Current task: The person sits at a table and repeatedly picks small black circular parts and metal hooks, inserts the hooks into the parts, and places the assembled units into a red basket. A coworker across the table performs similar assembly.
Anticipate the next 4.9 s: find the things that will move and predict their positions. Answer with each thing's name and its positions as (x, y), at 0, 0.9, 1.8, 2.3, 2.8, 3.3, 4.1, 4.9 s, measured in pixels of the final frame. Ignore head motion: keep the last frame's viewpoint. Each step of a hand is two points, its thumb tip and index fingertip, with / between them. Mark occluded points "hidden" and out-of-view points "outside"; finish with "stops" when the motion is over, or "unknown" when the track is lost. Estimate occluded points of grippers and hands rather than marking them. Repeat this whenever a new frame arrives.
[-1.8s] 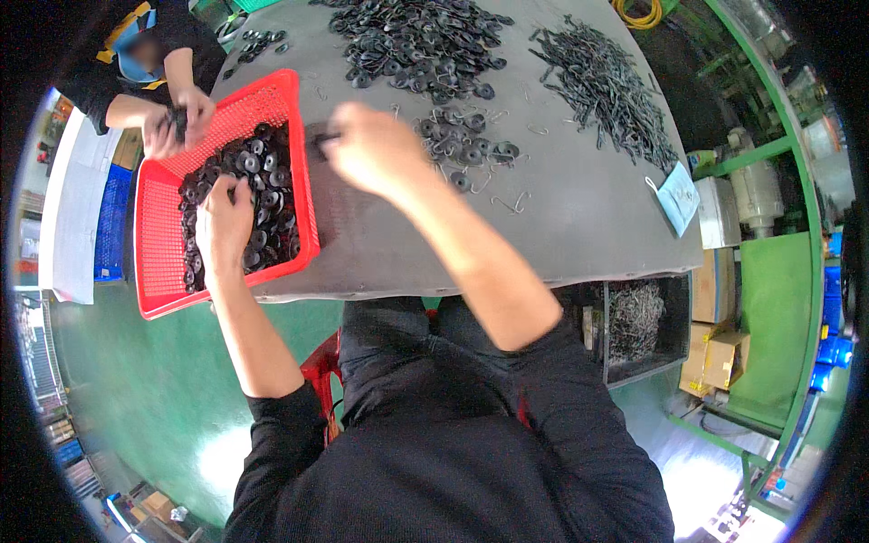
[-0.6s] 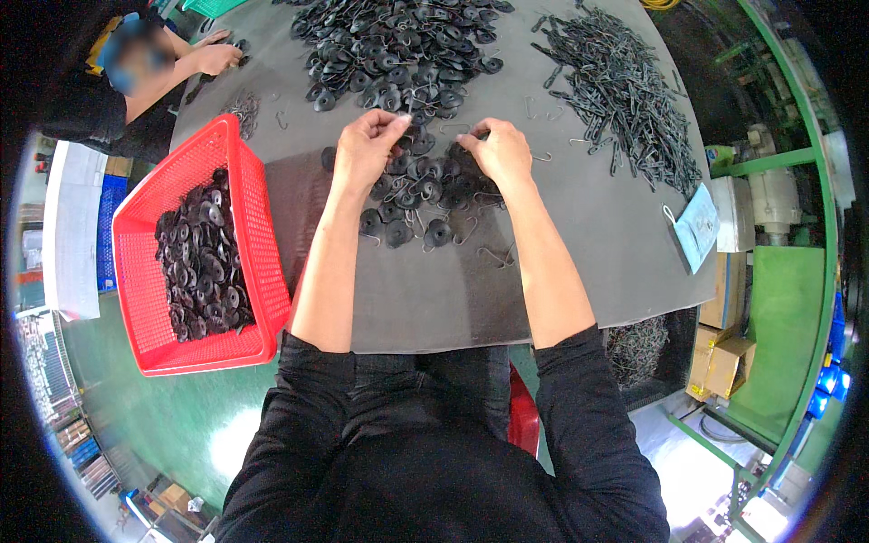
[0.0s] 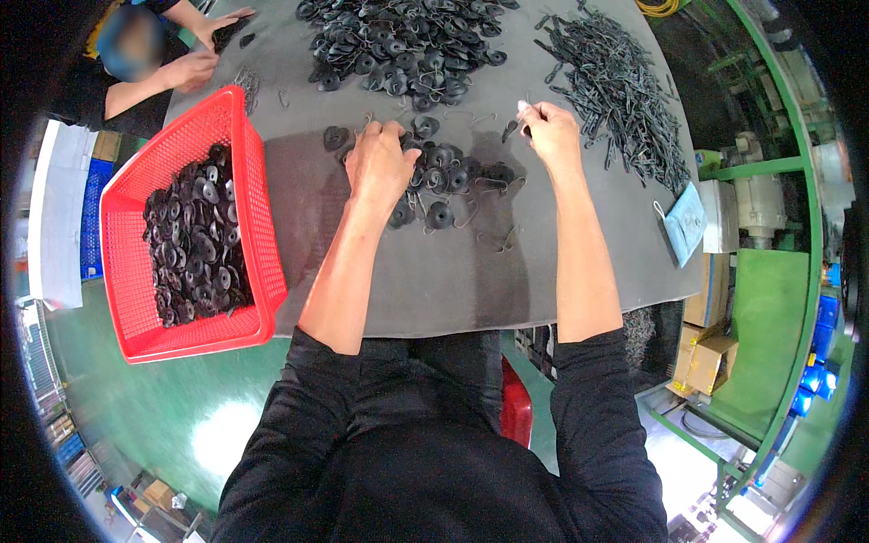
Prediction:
black round disc: (335, 138) (335, 138) (338, 131) (164, 261) hidden hidden hidden hidden
left hand: (409, 148)/(398, 133) (409, 116)/(405, 118) (347, 129)/(327, 134) (175, 248)/(162, 246) (357, 157)/(334, 145) (345, 136)/(337, 134) (382, 206)/(361, 194) (410, 211)/(384, 201)
right hand: (517, 107)/(520, 121) (552, 132)/(550, 153) (415, 129)/(438, 116) (185, 234)/(187, 203) (396, 136)/(415, 123) (386, 165)/(387, 145) (505, 135)/(501, 132) (453, 181)/(474, 170)

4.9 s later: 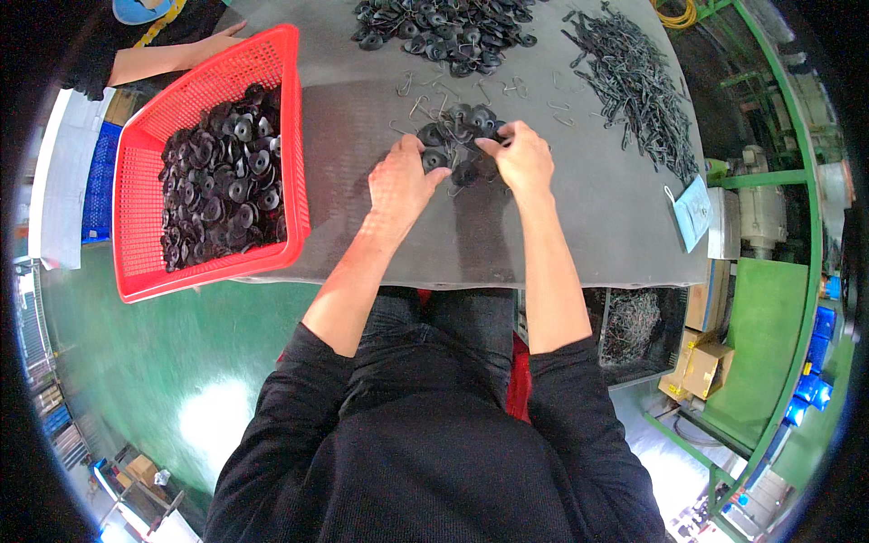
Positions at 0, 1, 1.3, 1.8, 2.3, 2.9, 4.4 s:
black round disc: hidden hidden hidden (523, 142) (536, 141) (552, 138) (539, 163)
left hand: (443, 165)/(417, 153) (480, 186)/(462, 168) (467, 184)/(448, 168) (230, 207)/(214, 205) (425, 123)/(424, 109) (484, 78)/(478, 78) (452, 92)/(448, 90)
right hand: (483, 144)/(503, 137) (529, 116)/(525, 121) (503, 140)/(516, 131) (231, 185)/(248, 142) (534, 135)/(550, 135) (541, 138)/(546, 129) (533, 171)/(545, 162)

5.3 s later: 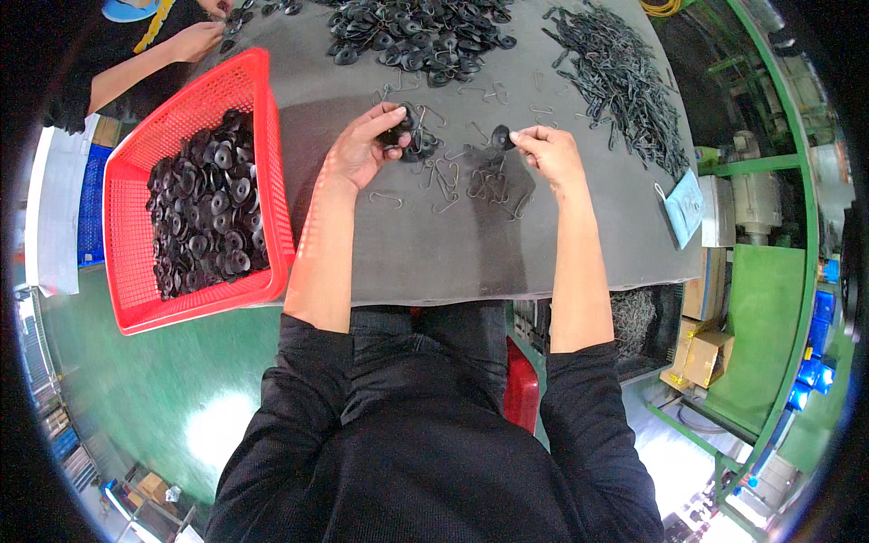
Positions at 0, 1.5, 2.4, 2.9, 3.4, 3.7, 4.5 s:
black round disc: (501, 137) (492, 192) hidden hidden hidden hidden hidden
black round disc: hidden (429, 144) (437, 143) (487, 146) (492, 177) (494, 179) hidden
black round disc: hidden hidden (402, 144) (407, 143) (245, 167) hidden hidden
left hand: (400, 108)/(404, 113) (418, 156)/(398, 133) (385, 132)/(380, 118) (411, 152)/(394, 132) (259, 161)/(246, 143) (302, 173)/(290, 149) (484, 188)/(478, 166)
right hand: (515, 137)/(519, 140) (494, 203)/(502, 180) (450, 145)/(454, 146) (499, 140)/(504, 142) (506, 183)/(510, 167) (510, 168)/(503, 150) (517, 139)/(535, 119)

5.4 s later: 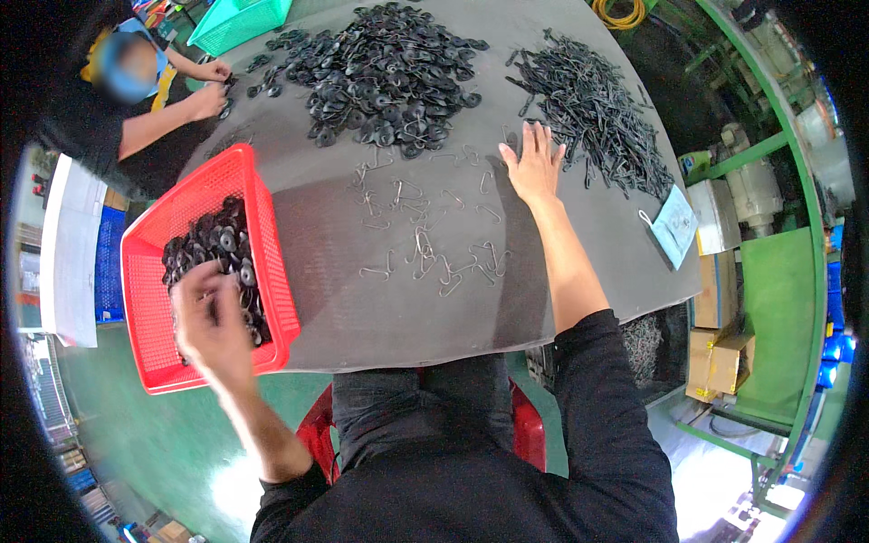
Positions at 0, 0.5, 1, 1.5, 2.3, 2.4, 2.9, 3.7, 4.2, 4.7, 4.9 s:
bunch of metal wire hooks: (432, 238) (432, 238) (438, 262) (423, 258) hidden hidden hidden hidden hidden hidden hidden
handful of black discs with hooks: hidden hidden hidden hidden hidden hidden hidden (418, 190) (448, 217) (466, 208) (466, 208)
left hand: (225, 278)/(216, 266) (378, 187)/(363, 162) (413, 239)/(419, 218) (317, 248)/(323, 235) (394, 257)/(403, 246) (406, 255)/(414, 243) (375, 177)/(360, 159) (402, 176)/(399, 169) (403, 219)/(396, 197) (360, 226)/(354, 211) (343, 233)/(339, 216)
right hand: (503, 147)/(529, 125) (458, 147)/(473, 123) (437, 246)/(432, 219) (406, 231)/(418, 195) (611, 265)/(621, 247) (637, 298)/(646, 284) (580, 212)/(582, 203) (416, 200)/(413, 168) (483, 184)/(487, 172) (440, 199)/(441, 190) (452, 201)/(450, 191)

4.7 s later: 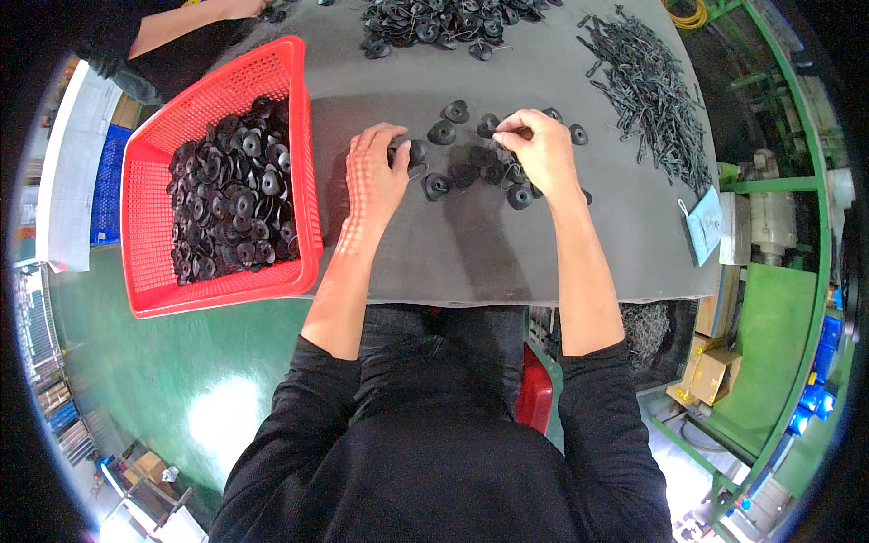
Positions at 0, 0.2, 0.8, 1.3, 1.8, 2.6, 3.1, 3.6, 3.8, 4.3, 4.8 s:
left hand: (404, 147)/(401, 130) (386, 152)/(385, 132) (381, 158)/(363, 147) (410, 143)/(411, 141) (374, 136)/(368, 132) (176, 201)/(152, 184) (405, 286)/(411, 271) (456, 178)/(452, 167) (436, 160)/(431, 155) (428, 151)/(434, 148) (420, 133)/(419, 134)
right hand: (500, 135)/(503, 126) (512, 140)/(512, 130) (429, 166)/(429, 143) (452, 110)/(475, 104) (448, 150)/(472, 140) (233, 156)/(235, 93) (468, 166)/(477, 144) (534, 141)/(533, 137) (485, 151)/(506, 149) (580, 118)/(576, 121) (610, 131)/(602, 131)

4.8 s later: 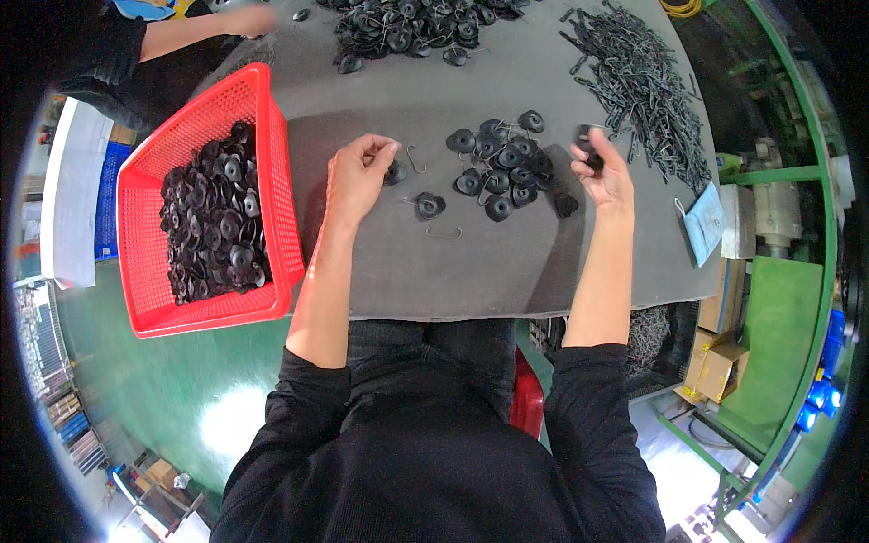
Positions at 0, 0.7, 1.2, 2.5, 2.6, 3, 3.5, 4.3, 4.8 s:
black round disc: (566, 205) (566, 205) (566, 205) (566, 205) (567, 202) (575, 235) hidden hidden hidden
black round disc: (428, 205) (433, 191) (412, 161) (427, 172) (429, 202) hidden hidden hidden hidden
left hand: (394, 147)/(394, 148) (427, 182)/(425, 176) (396, 155)/(400, 154) (427, 166)/(436, 177) (444, 158)/(458, 174) (505, 201)/(494, 189) (271, 203)/(269, 198) (404, 163)/(411, 151) (474, 123)/(477, 110)
right hand: (595, 130)/(588, 131) (489, 133)/(485, 134) (427, 185)/(433, 196) (583, 189)/(583, 193) (569, 200)/(584, 195) (574, 201)/(565, 199) (478, 184)/(495, 172) (515, 130)/(513, 128) (558, 139)/(554, 133)

